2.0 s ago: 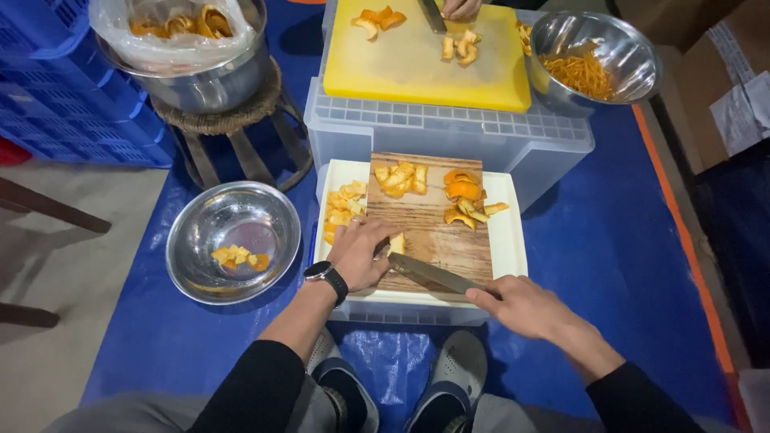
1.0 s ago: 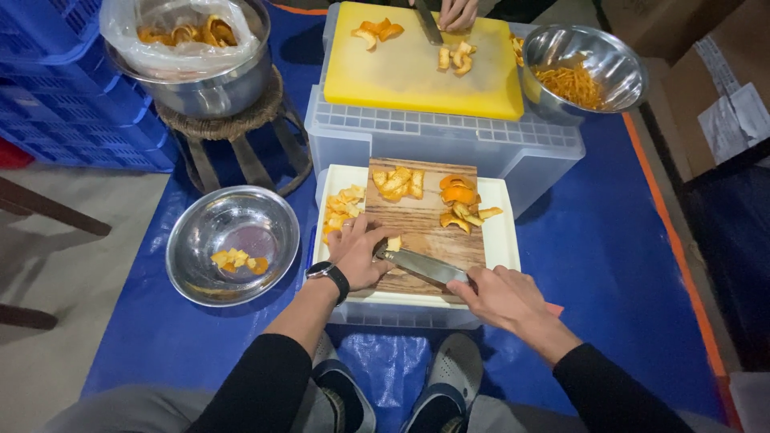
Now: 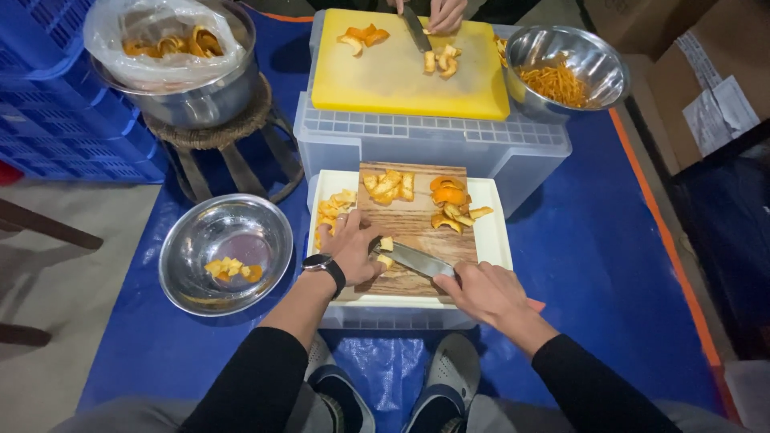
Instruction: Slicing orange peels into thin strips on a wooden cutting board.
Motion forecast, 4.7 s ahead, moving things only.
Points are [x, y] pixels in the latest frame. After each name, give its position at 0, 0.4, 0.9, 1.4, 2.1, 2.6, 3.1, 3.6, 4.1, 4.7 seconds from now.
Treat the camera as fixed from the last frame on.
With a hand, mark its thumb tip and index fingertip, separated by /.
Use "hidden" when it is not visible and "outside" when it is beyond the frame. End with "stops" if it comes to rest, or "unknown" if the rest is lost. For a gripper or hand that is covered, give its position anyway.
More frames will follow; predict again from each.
kitchen knife with red handle: [440, 271] [439, 265] [438, 260] [450, 241] [457, 282] [453, 285] [446, 280] [447, 279] [451, 279] [451, 273]
pale pith slice: hidden hidden [381, 236] [385, 221] stops
left hand: [383, 269]/[379, 240] [386, 269]/[381, 237] [384, 267]/[381, 231] [398, 276]/[388, 243] [395, 267]/[382, 261] [383, 272]/[387, 244] [386, 271]/[389, 242] stops
right hand: [434, 274]/[460, 289] [432, 269]/[459, 285] [429, 263]/[453, 276] [445, 252]/[473, 259] [460, 288]/[486, 315] [452, 284]/[481, 310] [449, 285]/[473, 306] [445, 281]/[467, 297] [449, 282]/[471, 300] [446, 274]/[472, 293]

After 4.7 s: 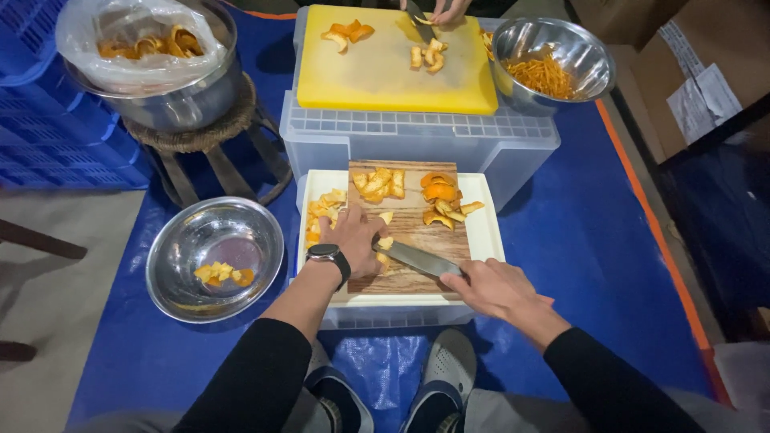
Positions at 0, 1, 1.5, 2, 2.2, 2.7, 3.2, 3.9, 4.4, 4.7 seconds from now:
kitchen knife with red handle: [445, 269] [426, 252] [441, 247] [439, 252] [435, 248] [458, 236] [482, 200] [505, 191] [500, 199] [483, 212]
orange peel piece: [383, 254] [385, 255] [385, 255] [385, 255] [385, 255] [390, 247] [407, 169] [401, 182] stops
pale pith slice: [385, 218] [385, 218] [389, 217] [373, 207] hidden hidden hidden hidden hidden hidden
small curved orange peel piece: hidden hidden hidden hidden hidden hidden hidden hidden [433, 210] [412, 227]
left hand: [383, 268]/[383, 236] [361, 227]/[362, 213] [389, 220]/[383, 212] [377, 219]/[373, 204] [332, 235]/[334, 226] [393, 258]/[383, 251] [409, 178]/[402, 172] [447, 225]/[450, 222] [431, 218]/[433, 212] [408, 249]/[412, 230]
right hand: [440, 270]/[467, 288] [429, 253]/[447, 285] [429, 248]/[451, 265] [428, 254]/[454, 275] [430, 253]/[456, 277] [459, 244]/[476, 266] [487, 208]/[498, 242] [515, 204]/[519, 238] [508, 211]/[513, 244] [494, 220]/[501, 254]

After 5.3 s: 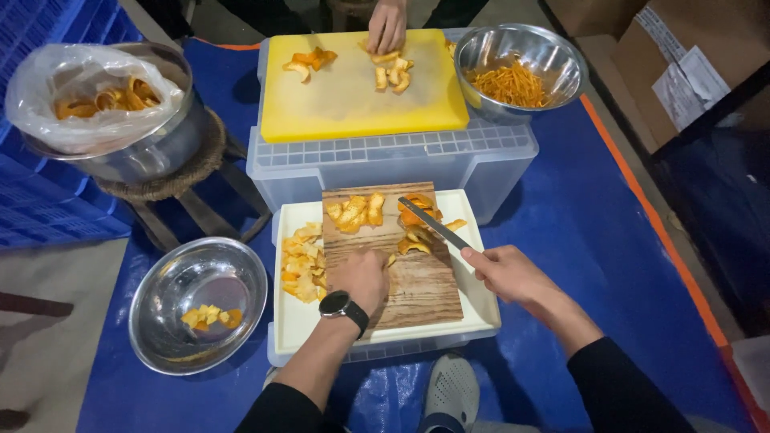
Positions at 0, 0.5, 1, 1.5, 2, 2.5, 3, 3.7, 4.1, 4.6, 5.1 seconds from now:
kitchen knife with red handle: [455, 241] [472, 227] [475, 229] [418, 314] [419, 317] [422, 311] [417, 308] [411, 301] [405, 292] [408, 304] [419, 316]
small curved orange peel piece: [390, 260] [393, 205] [395, 213] stops
narrow orange peel piece: hidden [415, 246] [407, 250] [352, 276] [357, 280] [357, 281] [357, 281] [355, 288] [356, 287] [356, 282] [363, 277]
pale pith slice: hidden hidden hidden hidden hidden hidden hidden hidden [355, 274] [378, 258] [378, 258]
left hand: [383, 274]/[386, 270] [394, 214]/[395, 203] [405, 262]/[400, 252] [350, 298]/[344, 285] [352, 300]/[350, 275] [356, 309]/[349, 274] [358, 307]/[351, 272] [359, 305]/[351, 271] [357, 307]/[351, 268] [361, 296]/[345, 265] [357, 301]/[355, 291]
right hand: [464, 249]/[478, 282] [482, 238]/[493, 272] [484, 240]/[494, 275] [429, 314]/[453, 339] [419, 318]/[458, 347] [424, 313]/[459, 333] [414, 315]/[448, 327] [409, 309]/[443, 320] [395, 300]/[427, 311] [413, 292]/[435, 329] [425, 315]/[458, 354]

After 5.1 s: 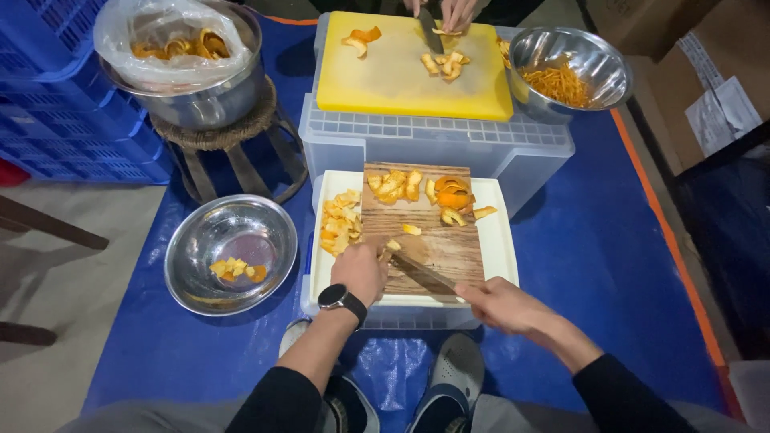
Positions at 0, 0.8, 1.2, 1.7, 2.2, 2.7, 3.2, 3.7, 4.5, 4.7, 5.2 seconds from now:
kitchen knife with red handle: [448, 284] [442, 289] [439, 286] [435, 285] [434, 283] [434, 277] [433, 273] [436, 268] [469, 272] [461, 267] [455, 268]
left hand: [386, 266]/[383, 258] [381, 271]/[382, 248] [381, 274]/[384, 244] [379, 277]/[372, 256] [383, 271]/[376, 248] [387, 265]/[376, 246] [388, 267]/[379, 246] [393, 272]/[373, 238] [423, 234]/[417, 231] [398, 218]/[399, 216] [390, 254]/[401, 246]
right hand: [454, 283]/[480, 322] [439, 290]/[467, 320] [436, 290]/[467, 316] [433, 292]/[460, 317] [430, 285]/[457, 311] [433, 280]/[458, 305] [428, 275]/[453, 297] [445, 264]/[456, 302] [468, 260]/[474, 285] [465, 263]/[466, 286] [449, 256]/[457, 290]

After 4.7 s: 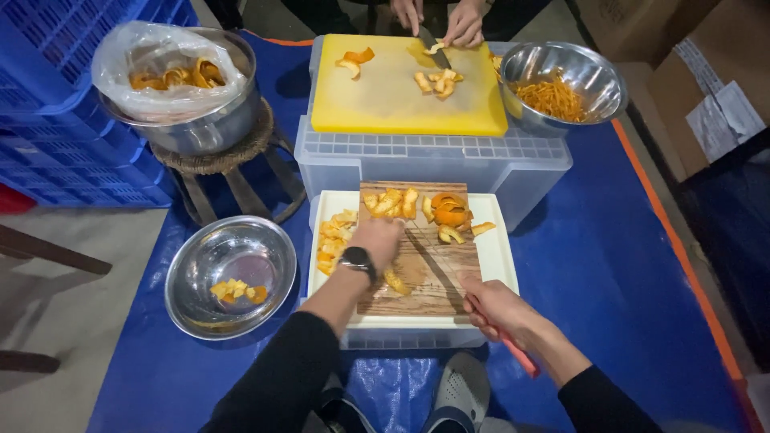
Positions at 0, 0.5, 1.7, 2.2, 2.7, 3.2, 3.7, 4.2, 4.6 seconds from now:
kitchen knife with red handle: [457, 289] [451, 290] [509, 244] [458, 307] [453, 312] [456, 314] [455, 314] [452, 315] [449, 310]
long orange peel piece: hidden hidden [448, 204] [383, 273] [391, 277] [394, 280] stops
left hand: [394, 238]/[396, 236] [387, 275]/[398, 266] [437, 217]/[440, 212] [373, 282]/[377, 281] [389, 301]/[385, 273] [391, 305]/[394, 266] [389, 306]/[390, 271] stops
right hand: [461, 284]/[463, 308] [445, 277]/[454, 313] [510, 237]/[504, 274] [464, 312]/[487, 339] [457, 314]/[487, 348] [462, 322]/[491, 350] [455, 320]/[483, 342] [450, 319]/[476, 337] [444, 315]/[475, 339]

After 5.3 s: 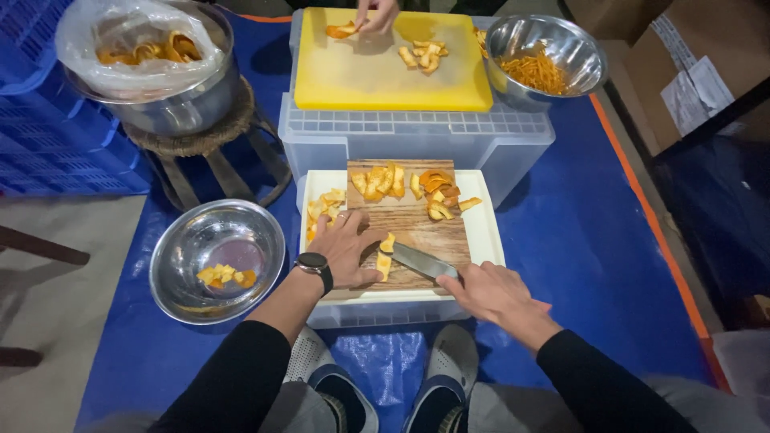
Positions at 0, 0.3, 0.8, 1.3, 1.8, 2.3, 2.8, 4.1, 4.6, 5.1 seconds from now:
kitchen knife with red handle: [444, 271] [442, 267] [429, 262] [438, 267] [449, 285] [444, 283] [434, 281] [427, 277] stops
long orange peel piece: [385, 257] [386, 256] [385, 259] [387, 255] [378, 250] [369, 253] stops
pale pith slice: hidden [390, 239] [399, 232] [407, 225] stops
left hand: [382, 278]/[375, 243] [383, 276]/[376, 243] [386, 277]/[374, 232] [384, 279]/[375, 246] [363, 247]/[362, 245] [367, 263]/[361, 222] [368, 272]/[367, 238] [370, 272]/[371, 232] [370, 272]/[369, 233] [372, 273]/[366, 238]
right hand: [436, 274]/[463, 295] [438, 271]/[464, 292] [430, 264]/[448, 285] [444, 256]/[459, 292] [453, 286]/[483, 320] [444, 284]/[476, 316] [433, 283]/[465, 312] [420, 277]/[448, 299] [420, 278]/[449, 297] [426, 276]/[451, 299]

